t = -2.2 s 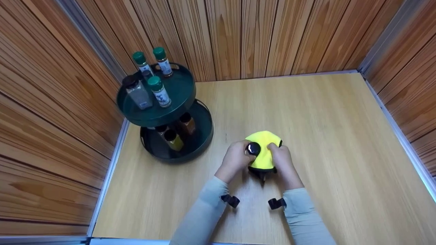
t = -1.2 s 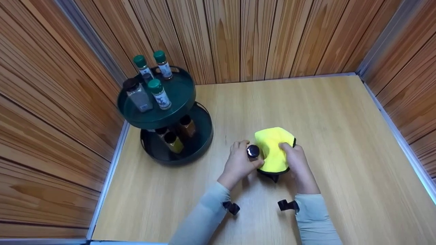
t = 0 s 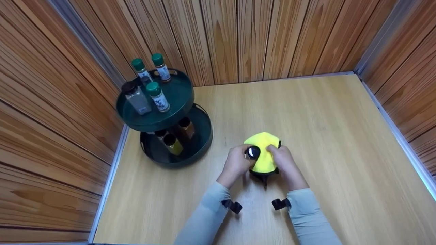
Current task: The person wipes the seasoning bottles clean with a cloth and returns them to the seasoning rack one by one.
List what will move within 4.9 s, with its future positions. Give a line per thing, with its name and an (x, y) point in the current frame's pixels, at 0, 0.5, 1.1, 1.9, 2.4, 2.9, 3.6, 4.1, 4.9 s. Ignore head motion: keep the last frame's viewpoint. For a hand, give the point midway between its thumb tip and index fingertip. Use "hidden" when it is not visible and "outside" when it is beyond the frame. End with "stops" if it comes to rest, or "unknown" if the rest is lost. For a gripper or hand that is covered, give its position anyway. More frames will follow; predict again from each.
black-capped glass seasoning bottle: (253, 154) (252, 154) (253, 155) (253, 154) (249, 152) (246, 145) (248, 140) stops
yellow cloth with black trim: (264, 152) (264, 147) (263, 152) (264, 152) (269, 149) (266, 145) (262, 153) (272, 144) (269, 151)
left hand: (257, 156) (256, 157) (256, 158) (257, 159) (255, 155) (251, 144) (250, 138) stops
right hand: (272, 149) (272, 146) (272, 149) (271, 151) (276, 148) (274, 146) (272, 149) (284, 143) (282, 145)

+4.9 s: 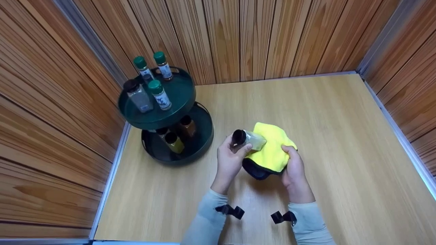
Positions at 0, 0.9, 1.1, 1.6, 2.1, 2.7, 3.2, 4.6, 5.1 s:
black-capped glass seasoning bottle: (250, 140) (250, 139) (248, 138) (234, 137) (217, 134) (200, 131) (195, 131) (193, 135) (194, 135)
yellow cloth with black trim: (270, 150) (266, 151) (267, 150) (270, 148) (272, 151) (275, 152) (277, 153) (281, 153) (284, 152)
left hand: (251, 139) (254, 139) (252, 137) (239, 135) (223, 131) (205, 129) (200, 129) (200, 132) (201, 133)
right hand: (282, 144) (277, 148) (278, 147) (282, 147) (282, 150) (284, 151) (287, 151) (291, 152) (293, 151)

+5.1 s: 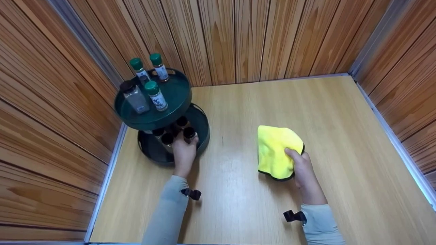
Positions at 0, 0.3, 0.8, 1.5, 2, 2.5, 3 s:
yellow cloth with black trim: (279, 152) (279, 152) (280, 151) (278, 146) (267, 150) stops
right hand: (288, 150) (289, 150) (289, 150) (285, 151) (276, 151) (267, 157) unknown

